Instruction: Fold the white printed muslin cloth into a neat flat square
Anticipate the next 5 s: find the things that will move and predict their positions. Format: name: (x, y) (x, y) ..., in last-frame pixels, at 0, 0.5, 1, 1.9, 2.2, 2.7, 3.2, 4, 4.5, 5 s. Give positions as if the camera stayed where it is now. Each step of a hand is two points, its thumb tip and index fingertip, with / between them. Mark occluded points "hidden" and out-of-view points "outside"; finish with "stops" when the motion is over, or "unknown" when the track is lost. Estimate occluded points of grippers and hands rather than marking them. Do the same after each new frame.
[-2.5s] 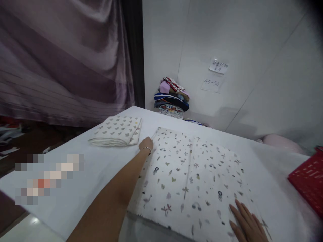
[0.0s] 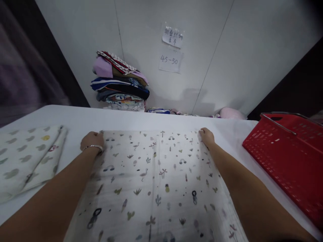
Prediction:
white muslin cloth with small plant and rainbow prints: (155, 183) (155, 183) (154, 183) (155, 181) (154, 183) (154, 189) (156, 194) (158, 199) (165, 198) (161, 218)
left hand: (101, 134)/(98, 136) (127, 135)/(124, 128) unknown
right hand: (200, 131)/(200, 130) (179, 140)/(178, 131) (160, 142)/(162, 133) (184, 141)/(186, 135) (190, 142)/(191, 136) (213, 186)/(211, 171) (215, 225)/(209, 198) (235, 237)/(227, 210) unknown

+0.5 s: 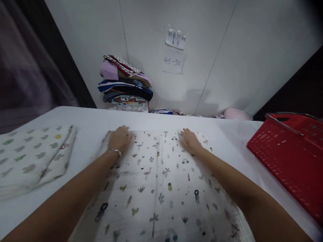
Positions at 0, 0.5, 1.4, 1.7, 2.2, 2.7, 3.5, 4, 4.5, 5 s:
white muslin cloth with small plant and rainbow prints: (158, 182) (158, 181) (158, 180) (157, 181) (157, 187) (159, 192) (161, 196) (168, 196) (164, 215) (169, 216)
right hand: (182, 140)/(181, 132) (163, 142)/(165, 133) (187, 142)/(188, 135) (193, 142)/(194, 136) (216, 187)/(214, 172) (218, 225)/(212, 199) (238, 238)/(230, 211) unknown

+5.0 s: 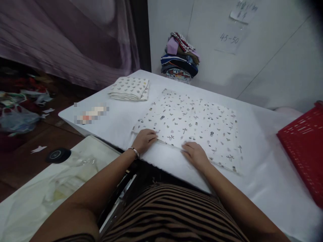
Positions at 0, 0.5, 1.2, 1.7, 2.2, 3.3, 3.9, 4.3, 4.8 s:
right hand: (183, 151)/(181, 148) (184, 147)/(181, 146) (185, 147)/(181, 148) (185, 149)/(180, 147) (186, 146)/(183, 145) (186, 150)/(181, 148) (189, 147)/(182, 144) (189, 147)/(182, 142) (186, 149)/(182, 144)

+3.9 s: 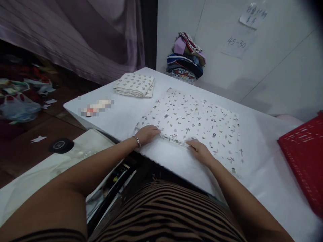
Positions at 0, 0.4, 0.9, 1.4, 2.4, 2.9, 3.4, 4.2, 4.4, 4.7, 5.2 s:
left hand: (157, 133)/(161, 134) (158, 137)/(162, 135) (158, 133)/(161, 133) (159, 134)/(161, 132) (160, 129)/(161, 129) (161, 126)/(164, 127) (158, 132)/(159, 133) (157, 134)/(160, 135) (157, 135)/(159, 135) (158, 134)/(159, 135) (155, 136)/(158, 136)
right hand: (191, 147)/(185, 144) (191, 147)/(185, 142) (188, 149)/(184, 143) (189, 147)/(186, 144) (191, 143)/(188, 142) (193, 143)/(189, 142) (189, 145)/(186, 145) (187, 148)/(184, 147) (187, 149)/(185, 148) (187, 147)/(185, 147) (187, 149)/(185, 151)

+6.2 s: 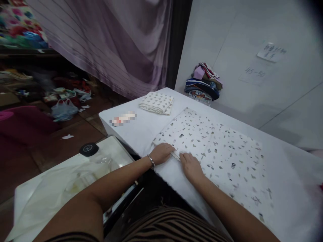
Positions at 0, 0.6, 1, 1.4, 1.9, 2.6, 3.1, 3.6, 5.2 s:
left hand: (170, 153)/(175, 151) (162, 143)/(165, 143) (159, 142)/(161, 144) (155, 143)/(161, 143) (171, 156)/(177, 150) (174, 159)/(178, 152) stops
right hand: (184, 162)/(180, 155) (182, 158)/(177, 152) (180, 159)/(175, 156) (177, 159)/(174, 158) (176, 159)/(175, 156) (242, 205)/(237, 194) (280, 224)/(280, 232) (272, 214)/(280, 226) (269, 214)/(279, 227)

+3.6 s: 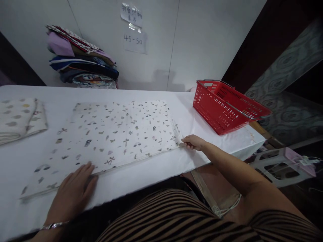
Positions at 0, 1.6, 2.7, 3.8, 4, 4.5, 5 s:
left hand: (94, 179)/(93, 167) (94, 180)/(94, 168) (94, 180)/(96, 168) (96, 180)/(95, 168) (95, 180)/(95, 168) (94, 180)/(95, 168) (72, 188)/(88, 172)

